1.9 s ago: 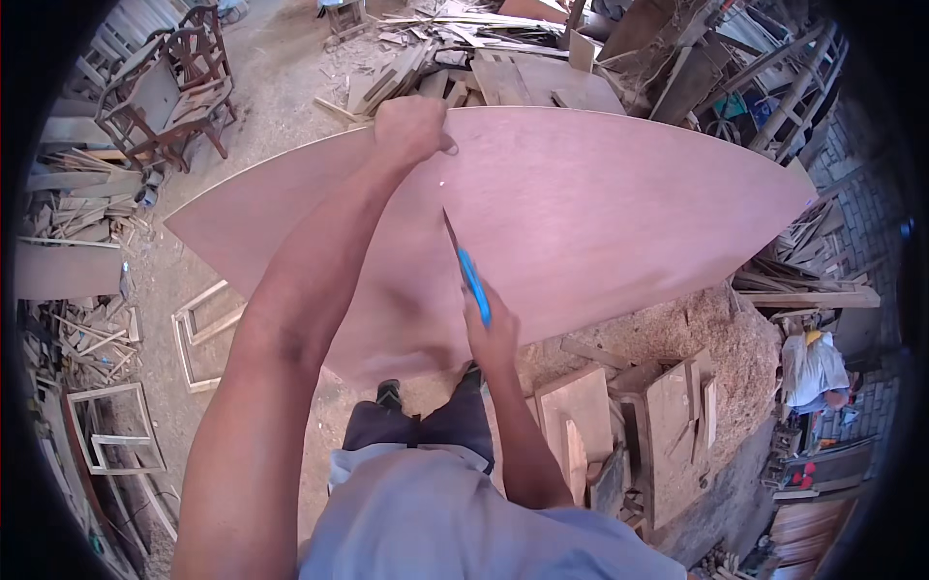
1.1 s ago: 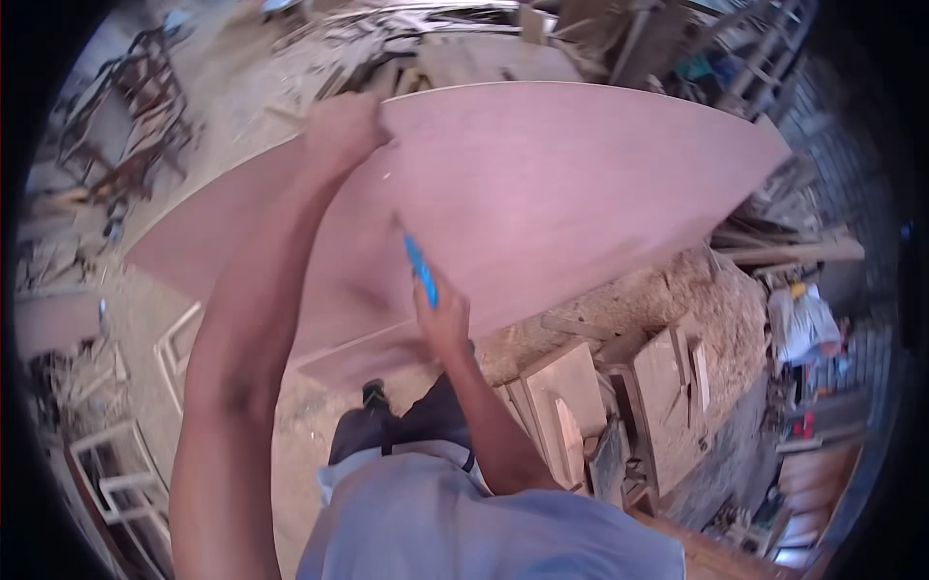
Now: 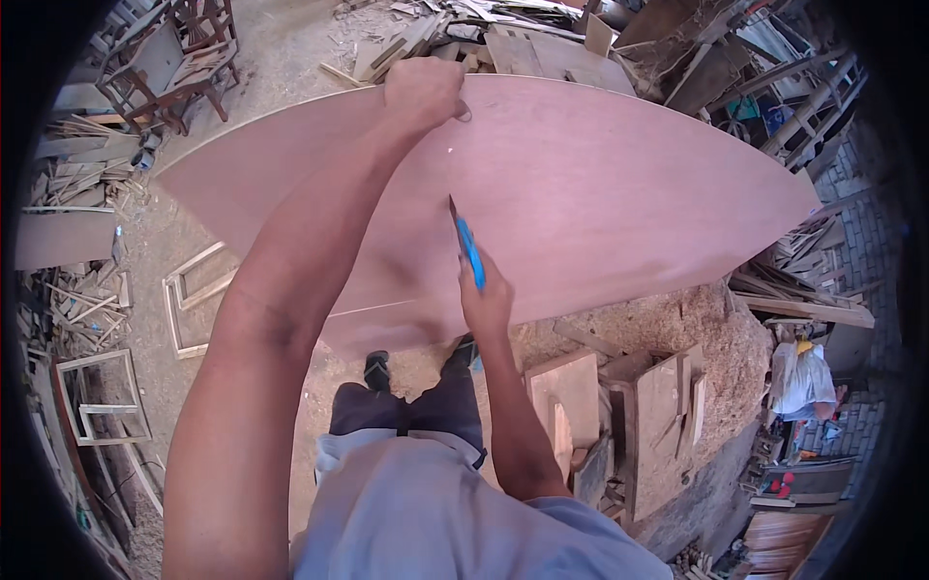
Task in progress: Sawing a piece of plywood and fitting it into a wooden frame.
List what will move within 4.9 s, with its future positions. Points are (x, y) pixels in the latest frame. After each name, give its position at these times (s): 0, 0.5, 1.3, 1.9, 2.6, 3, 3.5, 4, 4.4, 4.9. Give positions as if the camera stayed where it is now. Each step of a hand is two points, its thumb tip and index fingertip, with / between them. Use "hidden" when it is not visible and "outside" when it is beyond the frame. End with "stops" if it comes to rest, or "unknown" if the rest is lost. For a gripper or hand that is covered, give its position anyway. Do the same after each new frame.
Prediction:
hand saw with blue handle: (464, 238) (470, 250) (462, 261) (463, 259) (474, 272) (490, 308) (484, 292) (479, 283) (485, 316) (480, 308)
small rectangular plywood panel: (290, 188) (290, 182) (317, 185) (317, 191) (322, 181) (316, 182) (324, 184) (327, 182) (321, 183) (320, 185)
large plywood sheet: (602, 191) (606, 190) (621, 207) (608, 201) (621, 202) (609, 193) (613, 194) (615, 190) (606, 188) (608, 187)
left hand: (466, 115)/(445, 94) (469, 110)/(448, 88) (459, 184)/(480, 160) (454, 202)/(457, 191) (461, 202)/(464, 190) (457, 197)/(456, 188) stops
right hand: (469, 265)/(477, 249) (474, 280)/(478, 264) (461, 287)/(472, 266) (463, 291)/(473, 261) (476, 305)/(487, 285) (498, 355)/(506, 330) (490, 332)/(495, 310) (485, 313)/(492, 295) (491, 359)/(497, 337) (486, 355)/(493, 332)

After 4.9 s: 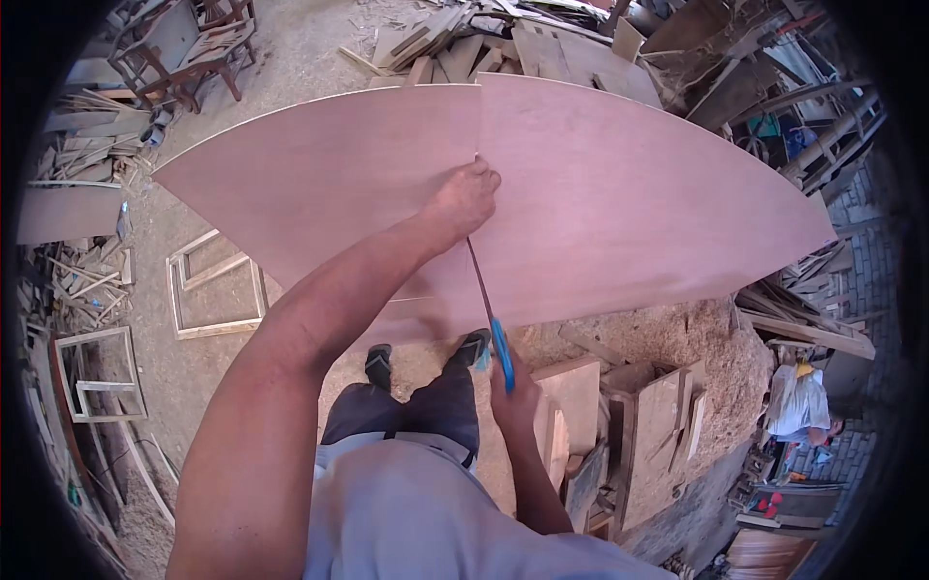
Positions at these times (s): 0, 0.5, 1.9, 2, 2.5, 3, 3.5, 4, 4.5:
hand saw with blue handle: (492, 316) (490, 302) (472, 284) (467, 287) (496, 334) (491, 339) (489, 336) (489, 337) (491, 348)
large plywood sheet: (631, 200) (633, 199) (628, 207) (618, 203) (611, 205) (605, 198) (606, 195) stops
left hand: (475, 203)/(473, 196) (480, 204)/(476, 198) (471, 223)/(468, 209) (467, 225)/(466, 210) (464, 227)/(463, 214) (459, 226)/(458, 216) (463, 226)/(461, 215) stops
right hand: (495, 364)/(504, 341) (490, 340)/(500, 318) (467, 300)/(478, 281) (461, 306)/(477, 282) (503, 385)/(511, 365) (506, 390)/(511, 374) (504, 384)/(509, 367) (503, 386)/(508, 371) (503, 390)/(508, 378)

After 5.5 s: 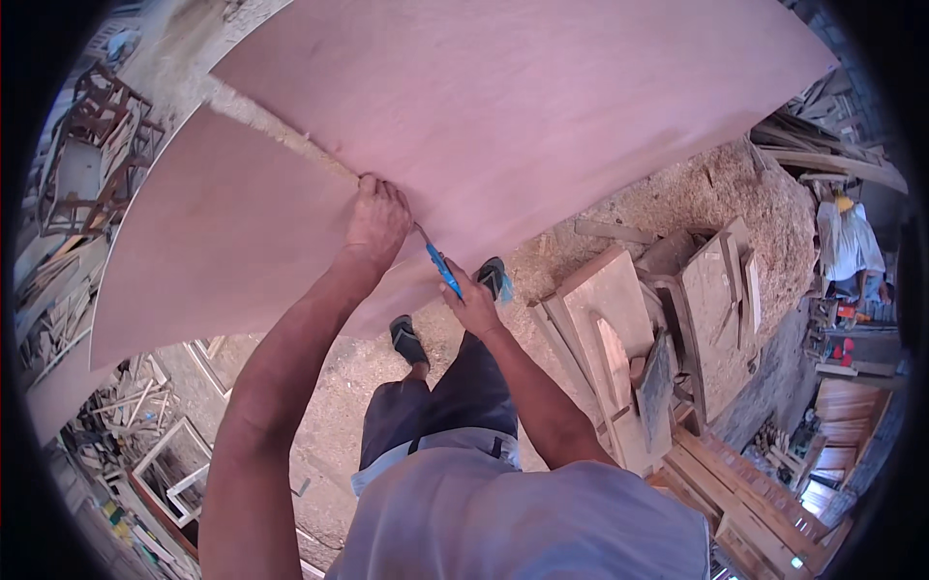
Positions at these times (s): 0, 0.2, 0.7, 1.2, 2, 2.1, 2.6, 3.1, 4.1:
hand saw with blue handle: (436, 255) (436, 260) (509, 238) (438, 247) (440, 260) (440, 255) (445, 254) (440, 248) (467, 281)
small rectangular plywood panel: (232, 246) (228, 230) (243, 246) (243, 244) (248, 235) (235, 217) (274, 237) (322, 265) (327, 288)
large plywood sheet: (523, 101) (497, 112) (477, 97) (493, 106) (478, 107) (491, 110) (518, 157) (535, 202) (530, 192)
right hand: (445, 281)/(450, 255) (449, 291)/(454, 262) (541, 284)/(547, 261) (446, 269)/(453, 250) (445, 287)/(452, 253) (446, 286)/(455, 251) (464, 286)/(460, 256) (449, 270)/(454, 249) (492, 315)/(493, 297)

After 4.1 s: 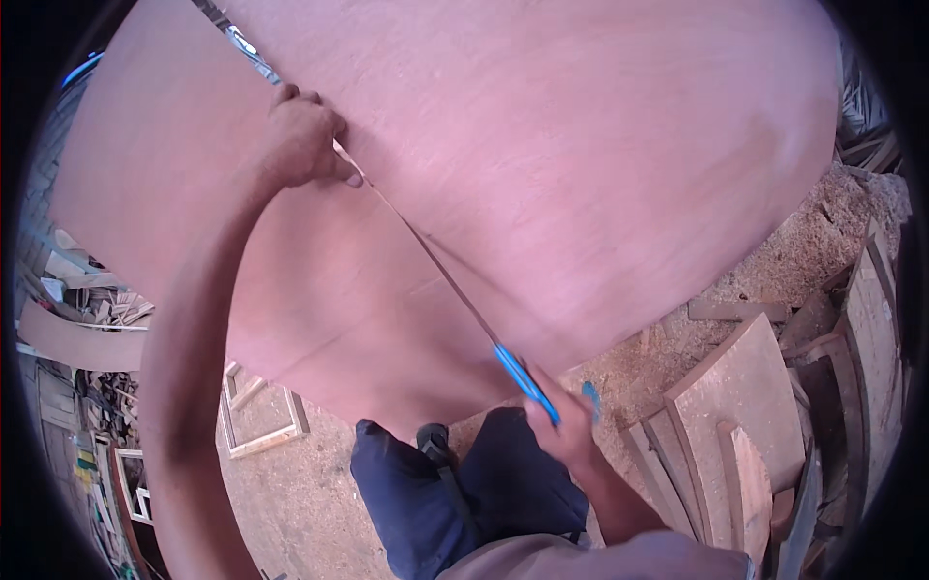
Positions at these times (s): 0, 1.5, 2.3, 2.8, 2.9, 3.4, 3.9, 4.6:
hand saw with blue handle: (482, 322) (446, 278) (504, 349) (494, 341) (493, 339) (465, 301) (483, 331) (485, 327)
small rectangular plywood panel: (232, 232) (255, 220) (278, 235) (260, 231) (259, 223) (256, 229) (271, 226) (273, 229)
large plywood sheet: (581, 152) (566, 185) (570, 204) (588, 201) (584, 192) (597, 182) (575, 203) (583, 191)
left hand: (351, 177)/(330, 149) (349, 178)/(329, 149) (367, 194)/(344, 164) (365, 194)/(344, 169) (366, 193)/(351, 166) (372, 199)/(350, 173) (368, 192)/(346, 165) (366, 195)/(347, 166)
right hand: (529, 399)/(534, 362) (463, 327)/(474, 291) (539, 414)/(542, 382) (531, 413)/(538, 381) (521, 394)/(528, 363) (480, 349)/(490, 313) (514, 390)/(520, 362) (509, 384)/(517, 351)

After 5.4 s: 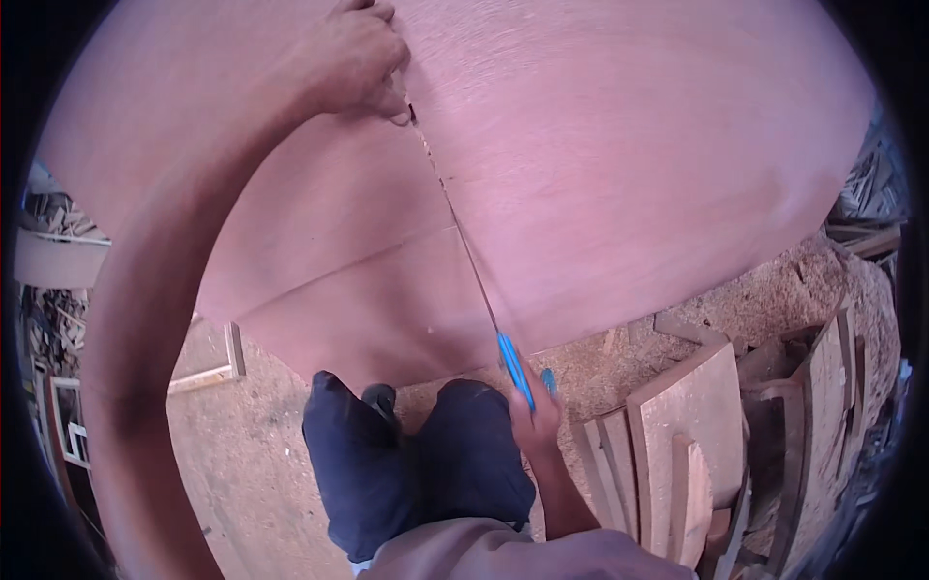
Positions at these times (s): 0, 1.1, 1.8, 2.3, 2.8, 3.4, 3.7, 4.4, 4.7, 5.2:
hand saw with blue handle: (495, 322) (412, 210) (164, 386) (62, 444) (87, 418) (102, 370) (134, 423) (225, 407) (262, 434) (242, 415)
small rectangular plywood panel: (247, 145) (196, 336) hidden hidden hidden (44, 385) (65, 333) (177, 313) (204, 342) (207, 348)
large plywood sheet: (639, 152) (288, 335) stops
left hand: (398, 119)/(381, 81) (156, 321)/(146, 355) unknown
right hand: (515, 389)/(523, 355) (500, 273)/(494, 251) (334, 348)/(349, 359) (135, 421)/(146, 429) (136, 436)/(154, 406) (141, 395)/(149, 378) (163, 457)/(170, 434) (222, 458)/(226, 434) (253, 472)/(261, 457) (256, 387)/(273, 387)

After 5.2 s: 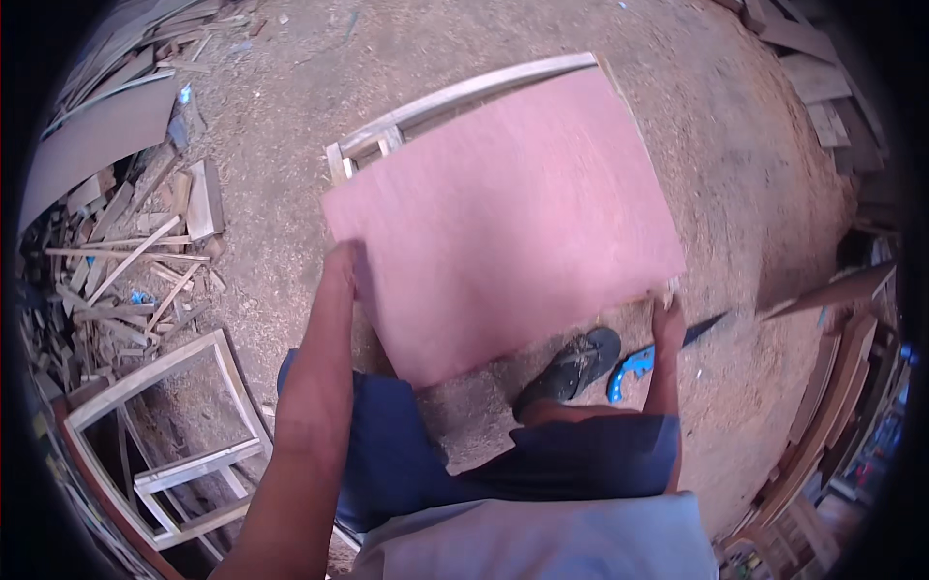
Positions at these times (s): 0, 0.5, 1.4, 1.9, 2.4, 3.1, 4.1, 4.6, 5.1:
small rectangular plywood panel: (501, 225) (523, 206) (516, 199) (510, 192) (514, 196) (504, 190) (507, 202) (499, 196) (515, 190)
left hand: (361, 236)/(358, 251) (369, 191)/(370, 187) (380, 223)/(355, 209) (351, 222)/(333, 212) (349, 225)/(330, 214) (336, 222)/(324, 211) (332, 235)/(323, 238) (329, 230)/(329, 239) (358, 243)/(341, 239)
right hand: (659, 295)/(677, 291) (685, 280)/(696, 274) (675, 274)/(689, 258) (662, 264)/(678, 245) (656, 264)/(668, 250) (646, 266)/(663, 254) (638, 276)/(656, 265) (636, 268)/(671, 270) (653, 270)/(671, 262)

